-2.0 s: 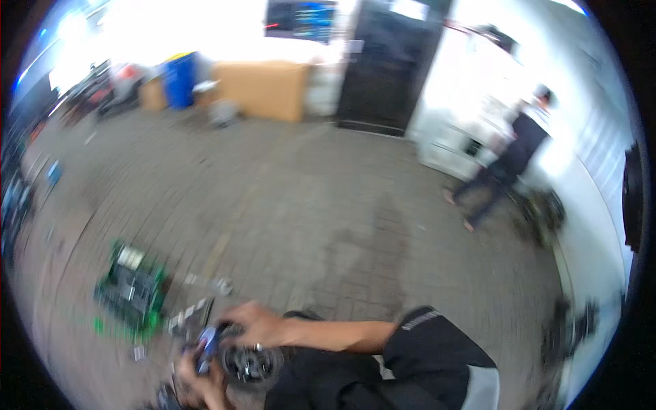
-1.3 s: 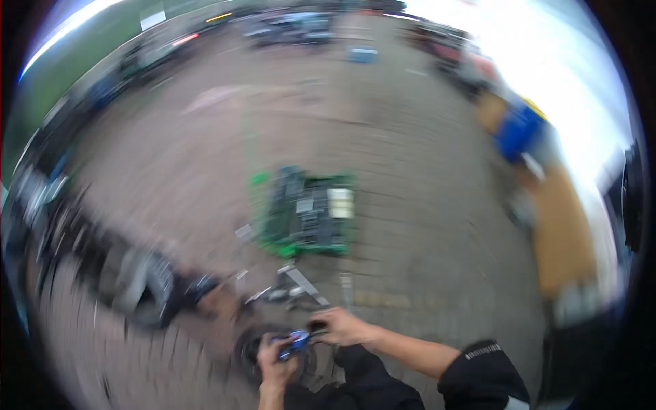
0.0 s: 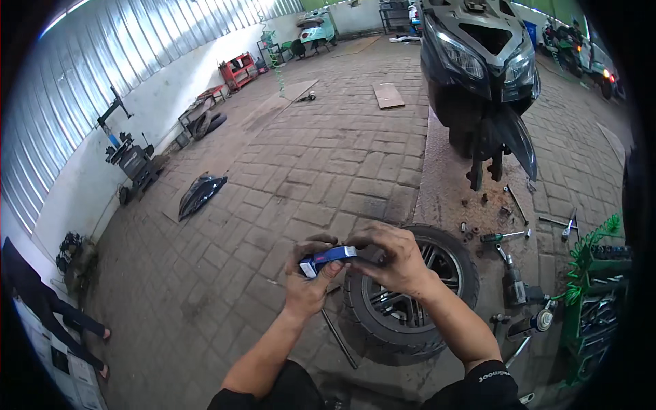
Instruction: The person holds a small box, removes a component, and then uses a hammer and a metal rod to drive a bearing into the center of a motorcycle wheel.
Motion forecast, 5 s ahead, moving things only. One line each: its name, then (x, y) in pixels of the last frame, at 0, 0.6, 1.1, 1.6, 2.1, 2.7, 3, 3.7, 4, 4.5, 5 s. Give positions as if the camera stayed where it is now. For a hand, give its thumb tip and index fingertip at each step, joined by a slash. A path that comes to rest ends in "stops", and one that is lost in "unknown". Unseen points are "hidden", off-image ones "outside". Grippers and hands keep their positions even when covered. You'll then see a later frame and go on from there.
small blue and white bearing box: (335, 254) (334, 248) (360, 235) (364, 235) (341, 249) (338, 262) (389, 290) (457, 380) (435, 380) (422, 372) (410, 360)
small blue and white bearing box: (309, 268) (312, 256) (338, 244) (339, 242) (319, 252) (317, 262) (374, 294) (451, 375) (429, 376) (414, 374) hidden
left hand: (339, 265)/(327, 247) (314, 241)/(335, 234) (349, 236)/(352, 226) (347, 234)/(349, 227) (333, 241)/(342, 238) (332, 256)/(340, 249) (396, 312)/(393, 281) (449, 394)/(463, 380) (432, 391)/(443, 376) (418, 379)/(424, 362) (419, 365)/(418, 365)
right hand: (350, 265)/(350, 238) (350, 269)/(347, 241) (380, 240)/(383, 217) (384, 230)/(388, 213) (362, 262)/(364, 247) (351, 268)/(352, 255) (396, 294)/(396, 284) (469, 391)/(474, 393) (446, 382)/(455, 374) (421, 381)/(431, 369) (414, 369)/(421, 360)

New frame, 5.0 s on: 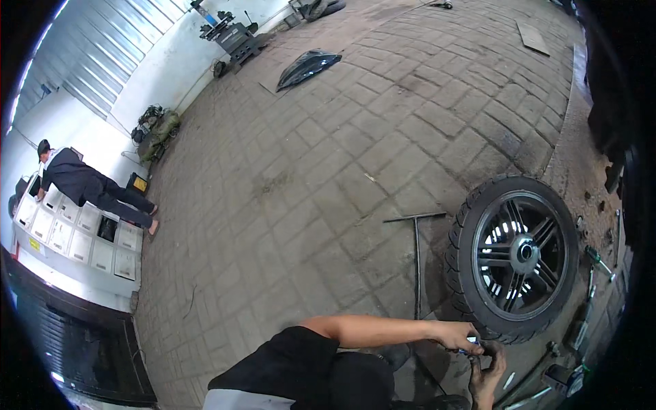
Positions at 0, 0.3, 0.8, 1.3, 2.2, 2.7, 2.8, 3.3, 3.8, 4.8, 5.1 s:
small blue and white bearing box: (475, 341) (478, 346) (479, 358) (479, 359) (497, 348) (500, 347) (498, 346) (498, 342) (498, 344) (487, 359) (488, 380)
small blue and white bearing box: hidden hidden hidden hidden (482, 337) (476, 337) (475, 339) (474, 331) (475, 330) (470, 342) (474, 360)
left hand: (480, 353)/(474, 349) (489, 347)/(475, 352) (494, 349)/(478, 361) (491, 352)/(478, 358) (474, 361)/(503, 331) (476, 355)/(496, 334) (478, 355)/(498, 334) (490, 328)/(488, 335) (482, 350)/(490, 333) (467, 369)/(484, 346) (472, 389)/(495, 375)
right hand: (473, 356)/(485, 350) (483, 352)/(490, 351) (484, 353)/(488, 354) (483, 354)/(488, 351) (475, 363)/(501, 340) (482, 356)/(500, 342) (483, 354)/(498, 344) (501, 351)/(508, 338) (497, 355)/(503, 346) (477, 376)/(491, 361) (485, 393)/(492, 388)

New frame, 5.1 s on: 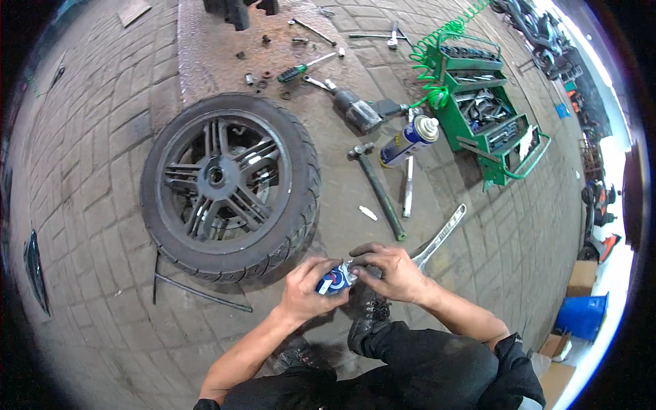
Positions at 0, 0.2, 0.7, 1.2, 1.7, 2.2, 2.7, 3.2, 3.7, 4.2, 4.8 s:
small blue and white bearing box: (334, 280) (344, 273) (368, 250) (367, 229) stops
small blue and white bearing box: (310, 276) (326, 270) (359, 256) (326, 251) (303, 252) (272, 302) (275, 319) (283, 314) (292, 311) (306, 319) (307, 318)
bearing in clear plastic wrapper: (350, 272) (371, 259) (404, 238) (387, 241) (381, 241) stops
left hand: (346, 286)/(338, 260) (347, 282)/(345, 258) (370, 261)/(365, 238) (313, 241)/(332, 230) (315, 257)/(299, 235) (277, 319)/(260, 301) (275, 323)/(265, 311) (285, 313)/(271, 301) (303, 331)/(278, 314) (319, 337)/(299, 313) (321, 341)/(296, 322)
right hand: (358, 275)/(356, 263) (361, 274)/(357, 262) (411, 239)/(404, 236) (390, 235)/(390, 227) (331, 270)/(326, 242) (291, 306)/(278, 286) (287, 308)/(280, 303) (296, 306)/(285, 301) (301, 302)/(290, 296) (310, 316)/(307, 310) (312, 318)/(311, 308)

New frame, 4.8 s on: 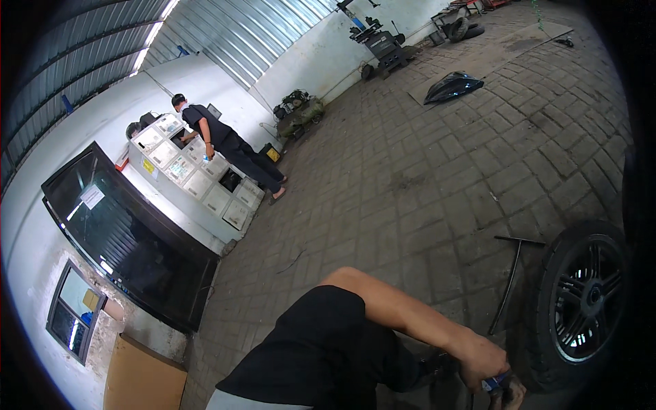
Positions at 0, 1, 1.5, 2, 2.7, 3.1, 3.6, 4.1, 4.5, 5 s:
small blue and white bearing box: (495, 382) (522, 384) (533, 400) (543, 393) (542, 404) hidden (546, 371) (520, 364) (529, 377) (528, 377)
left hand: (471, 391)/(489, 373) (509, 392)/(525, 379) (505, 392)/(511, 387) (524, 380)/(518, 377) (540, 367)/(514, 387) (528, 395)/(528, 391) (541, 380)/(536, 376) (522, 375)/(506, 377) (526, 381)/(515, 384) (529, 383)/(516, 381)
right hand: (498, 386)/(502, 386) (517, 400)/(525, 391) (505, 398)/(509, 395) (500, 399)/(525, 384) (508, 403)/(523, 391) (514, 403)/(533, 395) (527, 391)/(534, 390) (517, 382)/(524, 377) (519, 387)/(526, 382) (526, 388)/(533, 382)

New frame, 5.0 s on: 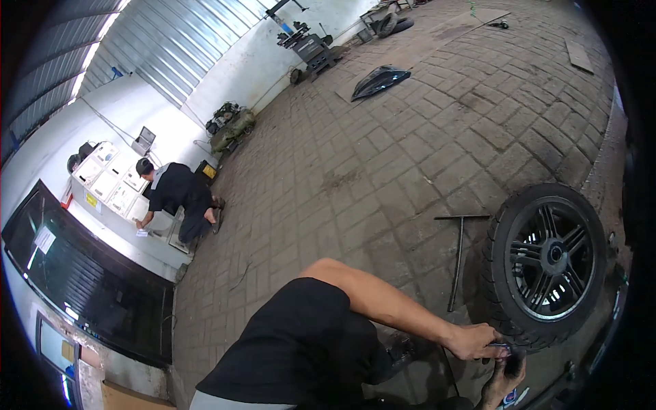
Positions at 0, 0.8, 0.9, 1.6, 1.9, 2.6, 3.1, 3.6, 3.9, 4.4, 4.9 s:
small blue and white bearing box: (501, 347) (494, 350) (494, 352) (485, 350) (481, 382) (507, 394) stops
bearing in clear plastic wrapper: hidden hidden hidden (536, 376) outside (506, 400) (502, 404) (532, 407) hidden hidden hidden
left hand: (506, 352)/(492, 352) (490, 362)/(481, 358) (490, 363)/(480, 359) (483, 366)/(476, 350) (472, 389)/(492, 376) (503, 402)/(509, 394) (506, 400)/(508, 392) (532, 402)/(539, 391) unknown
right hand: (506, 356)/(512, 348) (498, 359)/(500, 351) (498, 359)/(500, 351) (537, 381)/(541, 371) unknown

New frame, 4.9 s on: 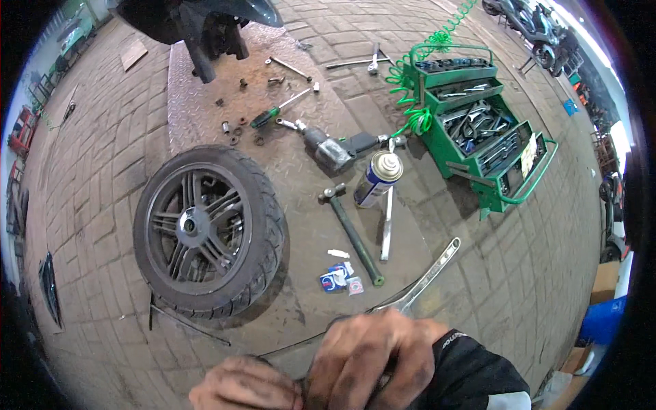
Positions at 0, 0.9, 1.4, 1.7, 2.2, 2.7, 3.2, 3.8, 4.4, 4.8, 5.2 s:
bearing in clear plastic wrapper: (355, 286) (355, 286) (355, 286) (355, 286) (355, 286) (355, 286) (355, 286) (361, 285) (364, 286) (372, 268) (105, 175)
bearing in clear plastic wrapper: hidden (319, 275) (305, 270) (323, 260) (332, 263) (336, 264) (316, 279) (333, 305) (335, 299) stops
left hand: outside (308, 266)/(313, 267) (287, 257)/(299, 261) (301, 254)/(320, 255) (318, 261)/(323, 259) (319, 259)/(327, 256) (320, 280)/(312, 277) (342, 313)/(335, 284) (350, 300)/(341, 282) (338, 274)/(329, 241) (105, 179)/(113, 172)
right hand: (397, 400)/outside (328, 286)/(331, 276) (310, 283)/(313, 267) (320, 272)/(323, 259) (337, 269)/(340, 260) (338, 265)/(341, 254) (378, 255)/(375, 245) (364, 292)/(368, 278) (364, 293)/(371, 276) (373, 259)/(369, 252) (130, 165)/(118, 142)

